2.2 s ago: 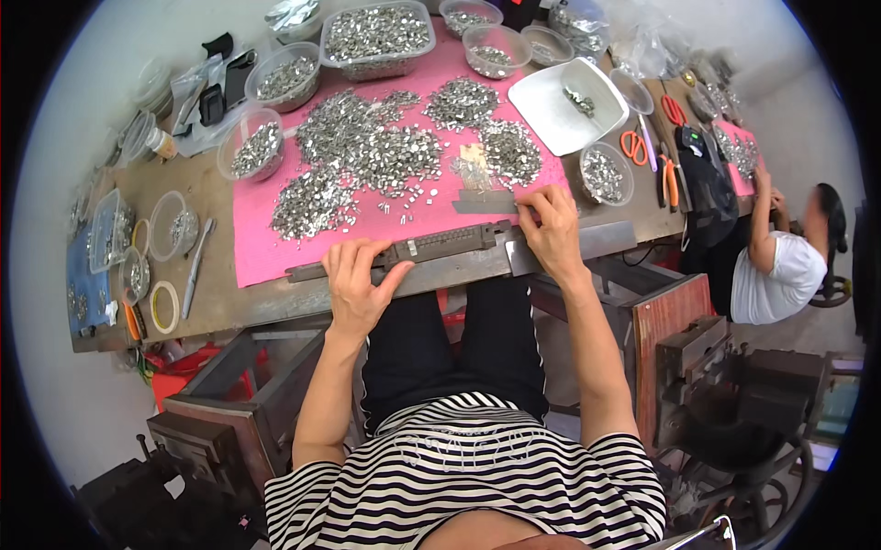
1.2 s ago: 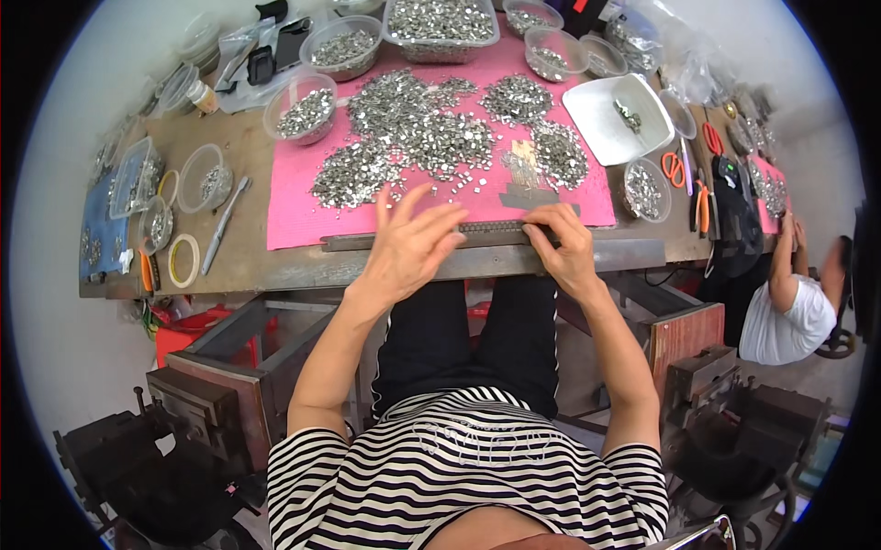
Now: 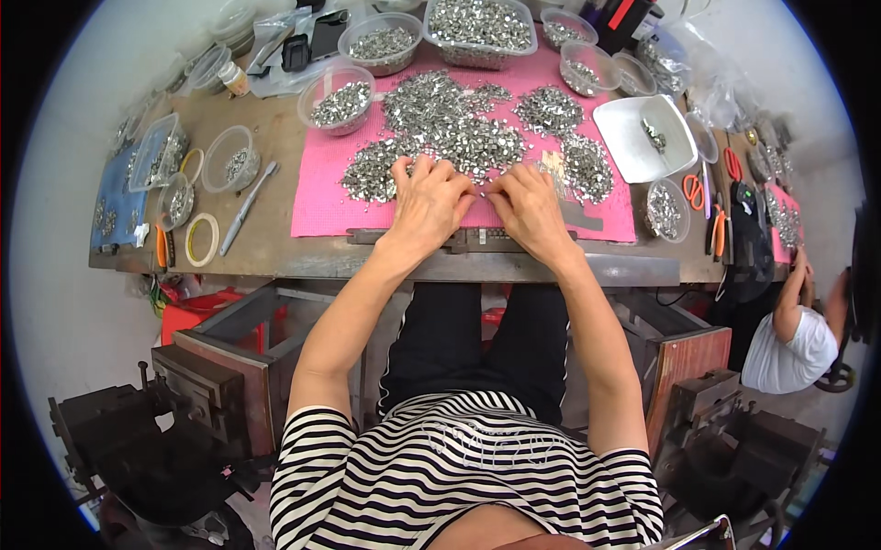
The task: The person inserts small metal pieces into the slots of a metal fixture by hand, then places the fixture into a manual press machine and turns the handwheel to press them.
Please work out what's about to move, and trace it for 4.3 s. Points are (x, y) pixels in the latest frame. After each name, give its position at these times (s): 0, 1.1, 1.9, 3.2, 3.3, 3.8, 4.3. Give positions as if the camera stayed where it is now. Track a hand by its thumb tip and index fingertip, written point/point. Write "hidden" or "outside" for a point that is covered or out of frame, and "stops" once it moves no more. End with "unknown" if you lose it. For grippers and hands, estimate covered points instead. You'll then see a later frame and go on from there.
left hand: (468, 197)/(466, 189) (468, 215)/(467, 207) (480, 196)/(472, 190) (494, 236)/(496, 228) (496, 236)/(496, 228) (481, 202)/(476, 195) (470, 183)/(463, 178)
right hand: (494, 198)/(495, 191) (515, 213)/(515, 209) (501, 196)/(505, 190) (512, 188)/(516, 187) (518, 196)/(520, 194) (514, 209)/(517, 201) (521, 230)/(520, 221)

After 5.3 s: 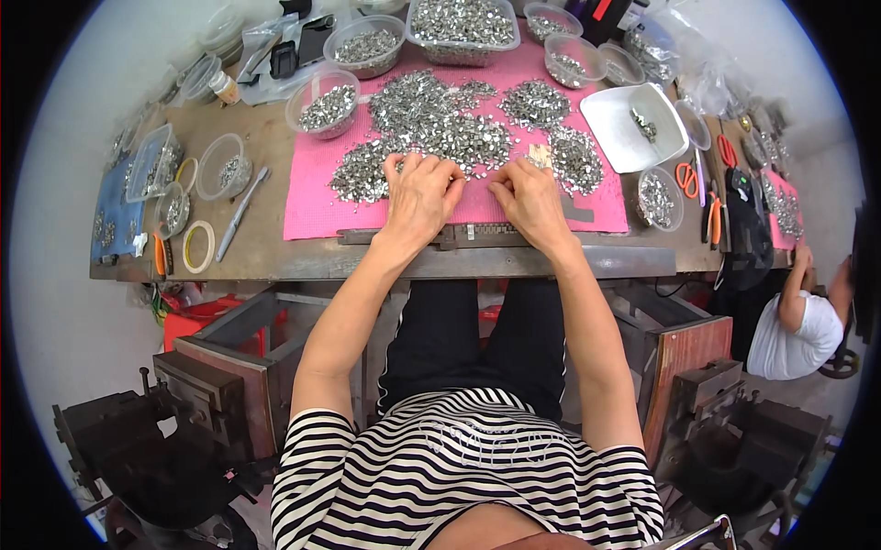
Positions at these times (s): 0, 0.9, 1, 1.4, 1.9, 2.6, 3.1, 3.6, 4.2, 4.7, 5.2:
hinged slotted metal fixture: (452, 236) (452, 236) (452, 236) (452, 236) (452, 236) (452, 236) (452, 236) (452, 236) (458, 235) (452, 236) (516, 236)
left hand: (462, 183)/(455, 180) (489, 211)/(487, 206) (505, 224)/(503, 218) (505, 224)/(504, 213) (477, 177)/(475, 173) (512, 231)/(511, 222) (515, 227)/(511, 219) (489, 220)/(486, 214) (462, 230)/(452, 219) (366, 255)/(352, 223) (504, 245)/(510, 216)
right hand: (496, 187)/(500, 180) (504, 177)/(511, 171) (498, 173)/(510, 168) (502, 167)/(507, 165) (523, 189)/(527, 188) (530, 223)/(533, 218) (507, 167)/(508, 160) (506, 167)/(511, 165) (531, 231)/(534, 225) (561, 223)/(561, 216) (556, 236)/(561, 222)

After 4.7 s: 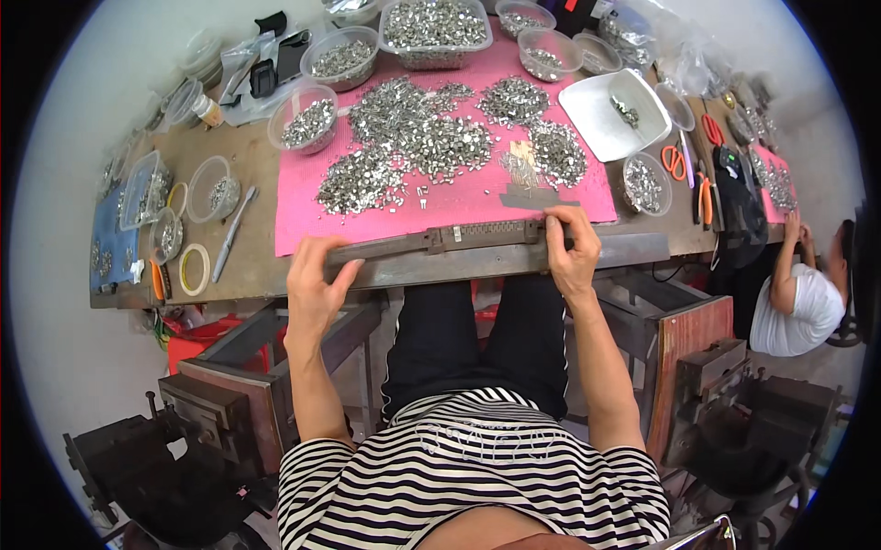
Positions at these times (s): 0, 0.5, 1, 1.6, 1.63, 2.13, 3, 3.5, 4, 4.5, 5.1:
hinged slotted metal fixture: (440, 239) (505, 234) (492, 241) (476, 242) (476, 242) (476, 242) (488, 240) (492, 240) (490, 240) (471, 240) (471, 240)
left hand: (357, 265)/(341, 234) (493, 244)/(497, 215) (485, 252)/(487, 231) (419, 207)/(413, 203) (421, 207)/(414, 203) (429, 205)/(427, 200) (456, 243)/(456, 234) (461, 250)/(457, 227) unknown
right hand: (549, 218)/(548, 211) (545, 230)/(549, 217) (548, 171)/(549, 170) (536, 123)/(538, 126) (532, 129)/(534, 132) (499, 204)/(499, 198) (533, 227)/(535, 223) (525, 236)/(527, 232) (524, 236)/(528, 230) (511, 229)/(508, 214) (451, 189)/(455, 185)

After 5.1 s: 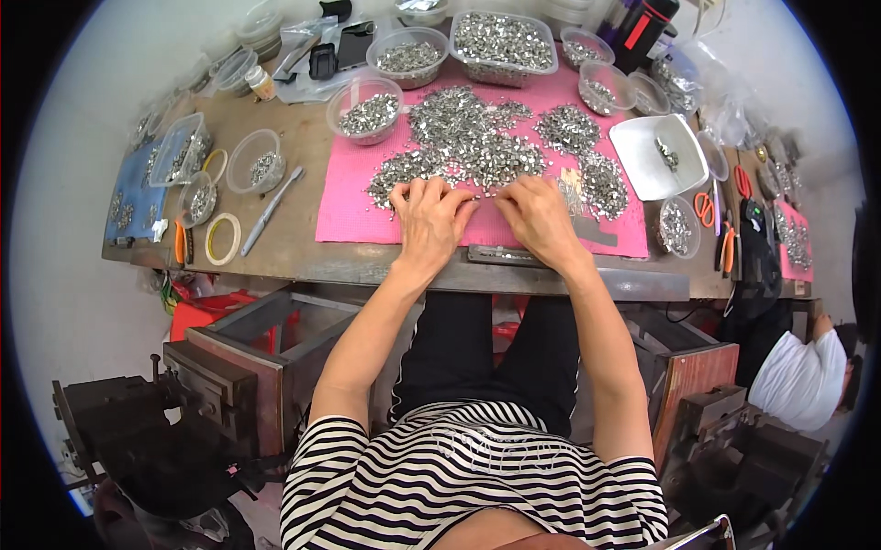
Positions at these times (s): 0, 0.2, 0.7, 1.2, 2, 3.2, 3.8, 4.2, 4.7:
left hand: (471, 204)/(468, 196) (476, 208)/(473, 203) (483, 227)/(483, 221) (505, 255)/(504, 248) (434, 175)/(437, 161) (486, 205)/(492, 196) (480, 212)/(475, 204) (468, 214)/(467, 210) (473, 214)/(471, 209)
right hand: (499, 204)/(503, 200) (514, 224)/(515, 219) (525, 237)/(527, 231) (523, 257)/(523, 249) (458, 198)/(465, 190) (526, 222)/(528, 218) (534, 253)/(536, 246) (527, 255)/(530, 248) (490, 209)/(493, 202)

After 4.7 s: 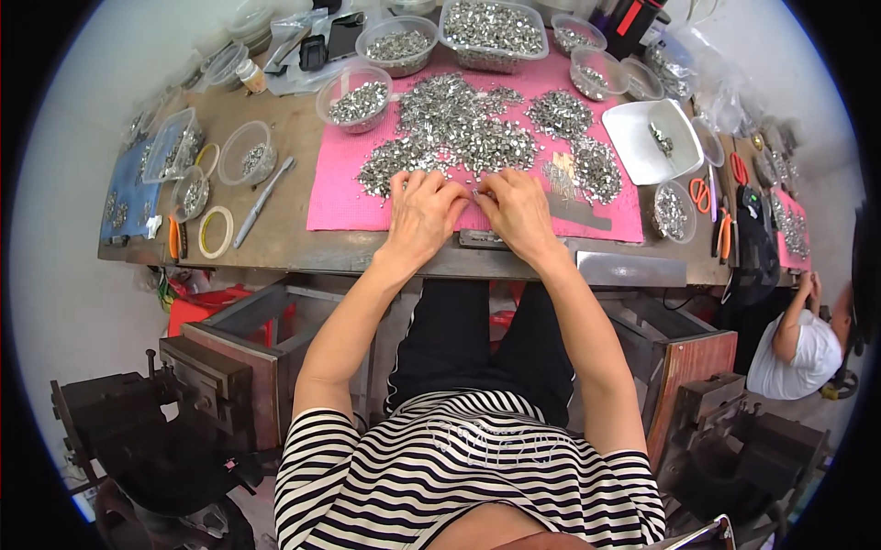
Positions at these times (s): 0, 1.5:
left hand: (464, 200)/(462, 195) (511, 241)/(510, 237)
right hand: (481, 195)/(484, 188) (518, 210)/(519, 207)

